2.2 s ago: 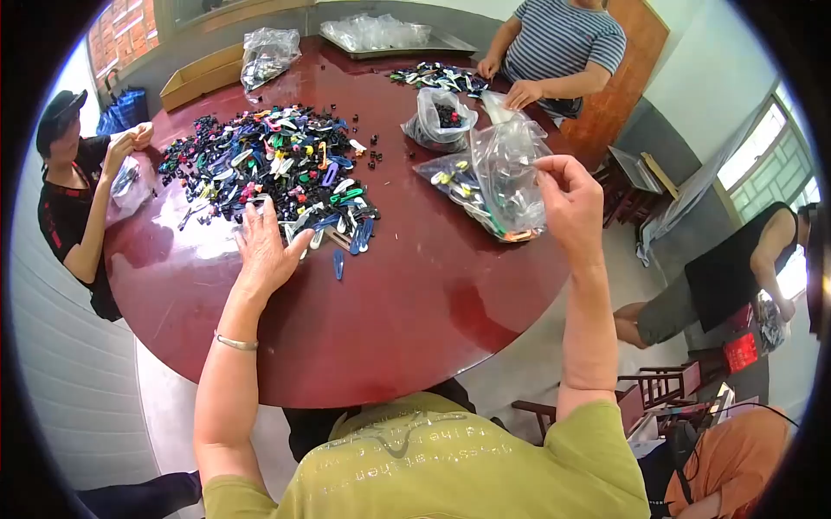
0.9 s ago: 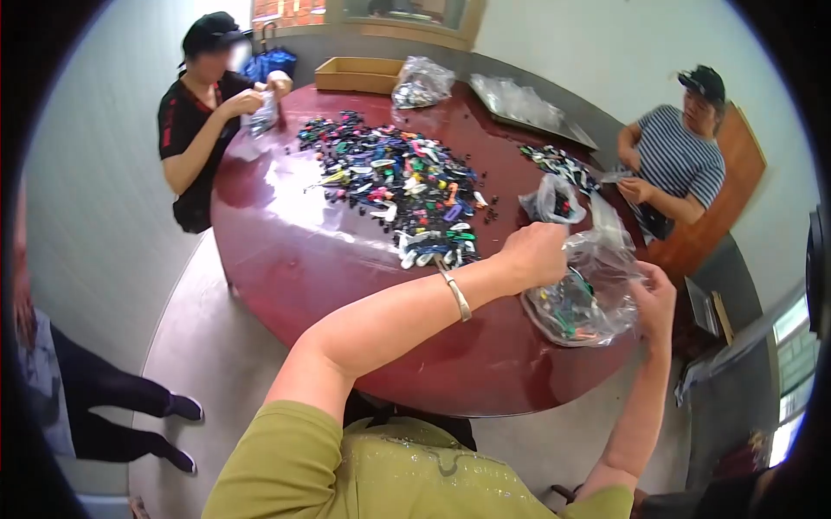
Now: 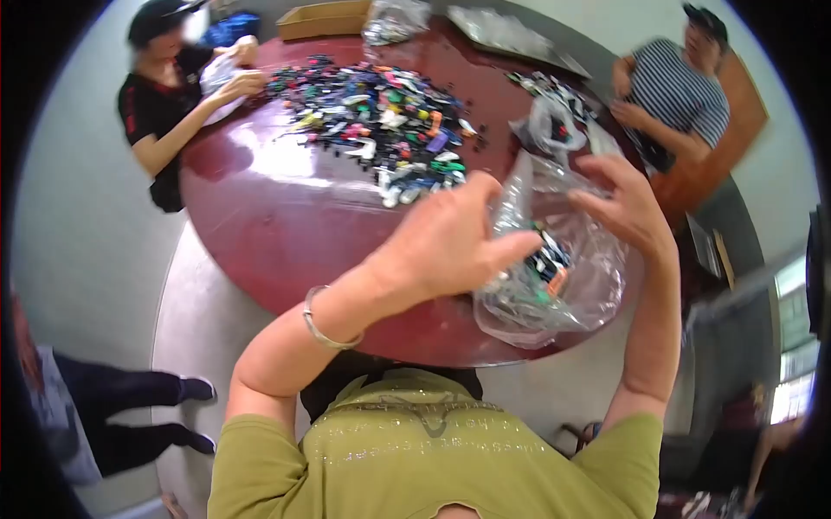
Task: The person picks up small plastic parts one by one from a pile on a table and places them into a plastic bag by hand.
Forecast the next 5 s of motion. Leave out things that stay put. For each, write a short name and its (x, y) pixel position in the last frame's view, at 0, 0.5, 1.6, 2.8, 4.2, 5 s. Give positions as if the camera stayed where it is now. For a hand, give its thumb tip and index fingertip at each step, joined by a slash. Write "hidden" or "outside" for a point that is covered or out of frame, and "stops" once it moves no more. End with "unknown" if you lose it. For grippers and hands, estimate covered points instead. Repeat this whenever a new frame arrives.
large clear plastic bag of hair clips: (551, 259) (539, 268) (516, 263) stops
left hand: (519, 242)/(491, 197) (492, 248)/(503, 233) (399, 172)/(387, 167) (413, 189)/(412, 178) (409, 169)/(411, 162) (400, 155)/(402, 154)
right hand: (580, 195)/(583, 163) (552, 185)/(538, 169) (473, 175)/(475, 172) (466, 195)/(463, 183) (502, 157)/(498, 152) (448, 163)/(447, 155)

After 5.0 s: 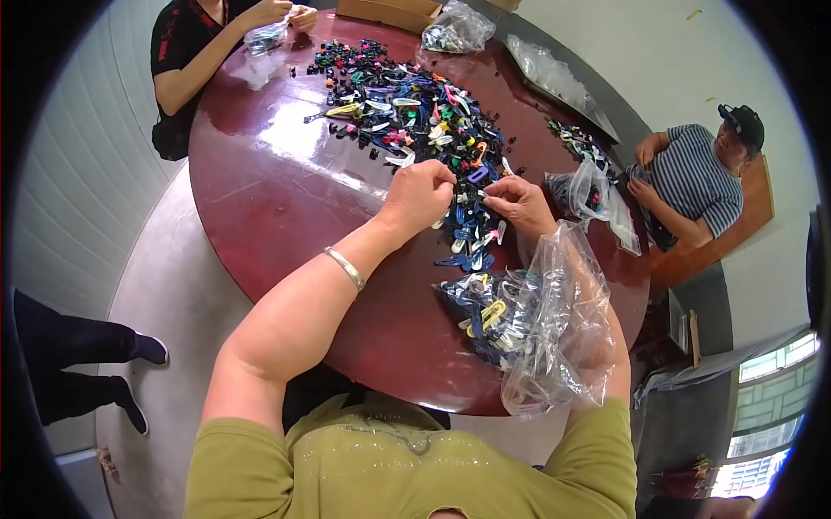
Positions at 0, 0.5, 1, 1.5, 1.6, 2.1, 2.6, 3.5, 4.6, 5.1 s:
large clear plastic bag of hair clips: (532, 320) (532, 320) (532, 320) (532, 320) (532, 320) (532, 320) (532, 320) (545, 334) (527, 345) (532, 343)
black snap hair clip: hidden hidden hidden hidden hidden (514, 238) (591, 255) hidden hidden hidden
left hand: (447, 181)/(448, 180) (470, 195)/(472, 196) (422, 194)/(413, 189) (458, 241)/(458, 232) (458, 237)/(456, 230) (494, 232)/(493, 232) (507, 245)/(507, 244) (463, 326)/(464, 298) (476, 379)/(471, 354) (479, 399)/(533, 339)
right hand: (486, 201)/(487, 193) (480, 221)/(480, 214) (607, 206)/(608, 198) (611, 278)/(613, 269) (612, 264)/(611, 261) (547, 254)/(551, 234) (597, 261)/(600, 251) (628, 330)/(583, 301) (617, 336)/(621, 318) (528, 245)/(524, 235)

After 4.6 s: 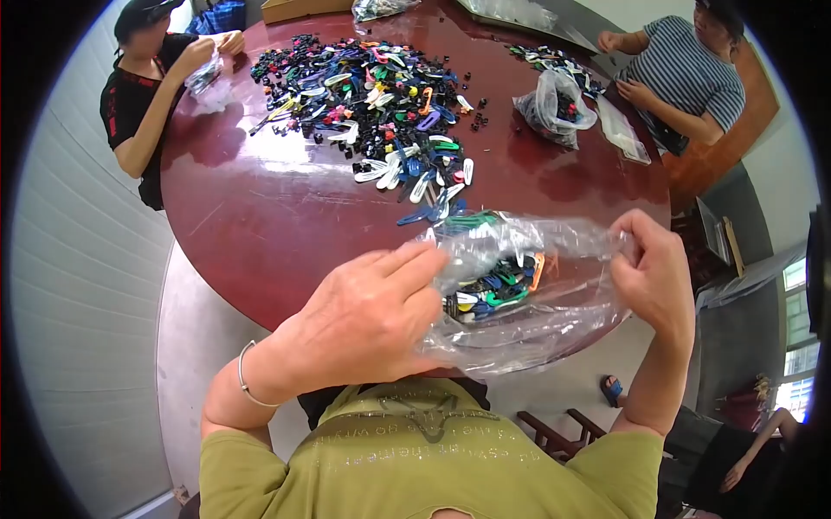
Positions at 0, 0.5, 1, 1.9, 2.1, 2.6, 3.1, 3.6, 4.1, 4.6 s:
white snap hair clip: (467, 171) (467, 171) (477, 174) (497, 339) stops
white snap hair clip: hidden hidden hidden hidden hidden hidden (415, 190) (450, 243) hidden hidden
left hand: (432, 340)/(409, 315) (437, 363)/(458, 285) (399, 224)/(393, 215) (397, 201)/(393, 197) (396, 198)/(398, 188) (391, 192)/(391, 193) (400, 186)/(392, 186) (475, 227)/(480, 226) (401, 208)/(396, 204) (434, 213)/(416, 205)
right hand: (620, 258)/(621, 234) (497, 177)/(493, 168) (475, 169)/(479, 162) (495, 165)/(490, 158) (469, 170)/(471, 153) (471, 174)/(477, 165) (583, 182)/(579, 169) (514, 156)/(507, 155) (500, 221)/(492, 214) (465, 193)/(458, 180)

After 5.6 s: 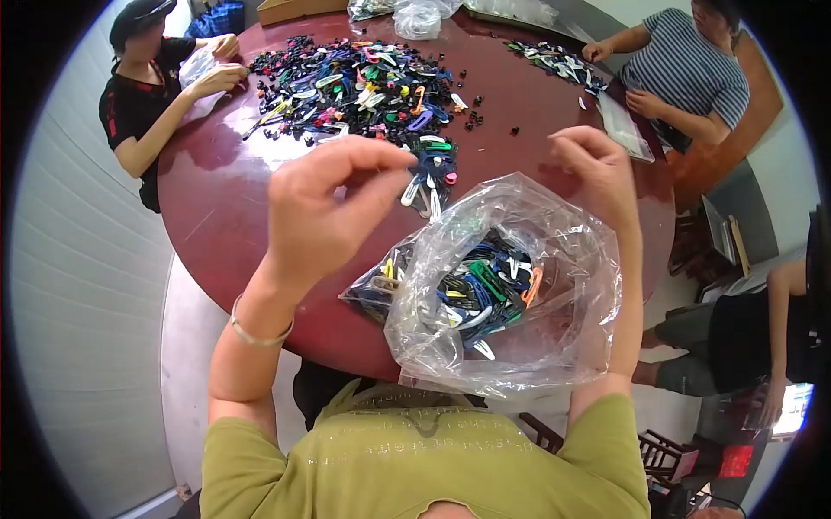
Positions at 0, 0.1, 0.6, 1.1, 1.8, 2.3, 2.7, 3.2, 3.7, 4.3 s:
dark blue hair clip: (419, 166) (482, 232) hidden hidden hidden hidden hidden hidden hidden hidden
black snap hair clip: hidden hidden hidden (449, 169) (468, 147) hidden hidden hidden hidden hidden
blue snap hair clip: hidden hidden hidden hidden hidden (393, 150) (410, 146) hidden hidden hidden
white snap hair clip: hidden hidden hidden hidden hidden hidden hidden hidden (408, 184) (400, 170)
left hand: (398, 174)/(407, 163) (438, 226)/(465, 222) (388, 178)/(387, 171) (390, 180)/(379, 168) (374, 160)/(370, 163) (374, 147)/(376, 156) (377, 148)/(384, 149) (398, 198)/(407, 190) (410, 196)/(401, 178) (394, 176)/(395, 173)
right hand: (560, 145)/(554, 143) (529, 154)/(525, 154) (468, 192)/(462, 169) (456, 185)/(454, 166) (475, 155)/(471, 155) (543, 145)/(542, 142) (538, 142)/(531, 138) (461, 174)/(462, 167) (457, 171)/(456, 157) (460, 168)/(462, 158)

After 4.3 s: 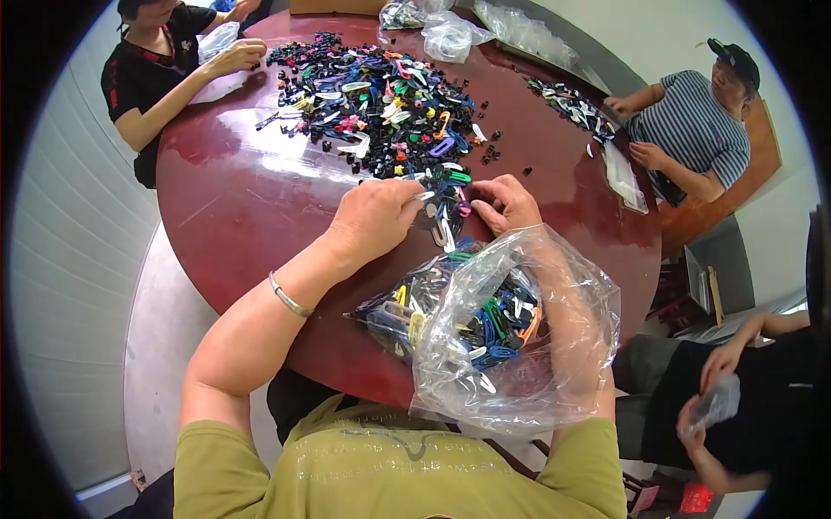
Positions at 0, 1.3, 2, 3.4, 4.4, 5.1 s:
large green hair clip: (457, 175) (457, 175) (457, 175) (457, 175) (467, 180) (482, 175)
white snap hair clip: hidden hidden (401, 193) (422, 191) hidden hidden
left hand: (418, 202)/(417, 198) (497, 352)/(522, 330) (393, 208)/(383, 192) (409, 196)/(411, 193) (381, 189)/(374, 183) (376, 198)/(373, 197)
right hand: (476, 202)/(479, 192) (473, 239)/(473, 218) (477, 213)/(480, 208) (587, 208)/(585, 197) (487, 201)/(483, 193) (500, 186)/(500, 177)

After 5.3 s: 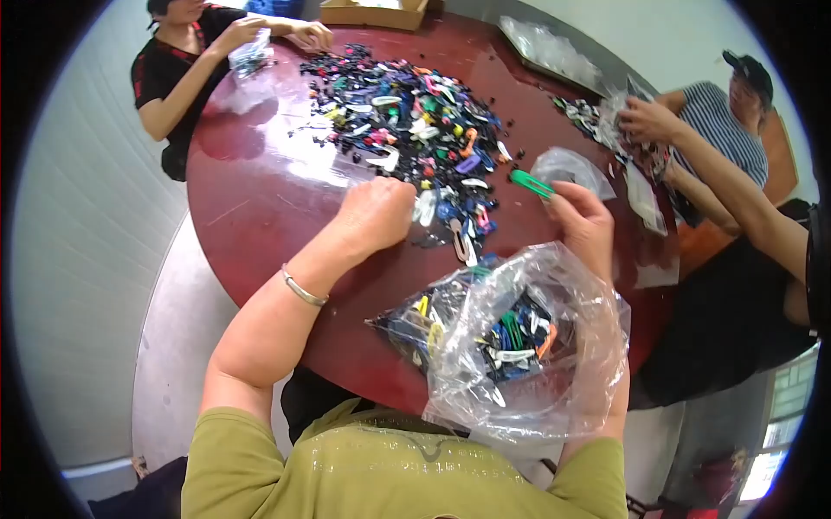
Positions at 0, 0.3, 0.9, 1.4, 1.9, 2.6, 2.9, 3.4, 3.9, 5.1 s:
large green hair clip: (531, 184) (615, 263) (507, 315) stops
white snap hair clip: hidden (425, 206) (439, 198) (467, 272) (499, 365) (499, 365) (499, 365) (499, 365) hidden hidden
dark hair clip: hidden hidden hidden (495, 217) (626, 247) hidden hidden hidden hidden hidden
left hand: (403, 207)/(400, 210) (404, 203)/(403, 207) (414, 196)/(421, 191) (489, 337)/(517, 337) (449, 221)/(451, 213) (410, 210)/(399, 197) (421, 219)/(411, 203) (415, 216)/(416, 208) (405, 202)/(403, 200) (510, 337)/(537, 331)
right hand: (553, 198)/(555, 185) (632, 272)/(641, 257) (490, 242)/(485, 222) (498, 224)/(500, 216) (635, 214)/(631, 214) (480, 250)/(482, 233) (475, 254)/(482, 241) (477, 250)/(483, 246) (502, 232)/(506, 235) (505, 234)/(503, 228)

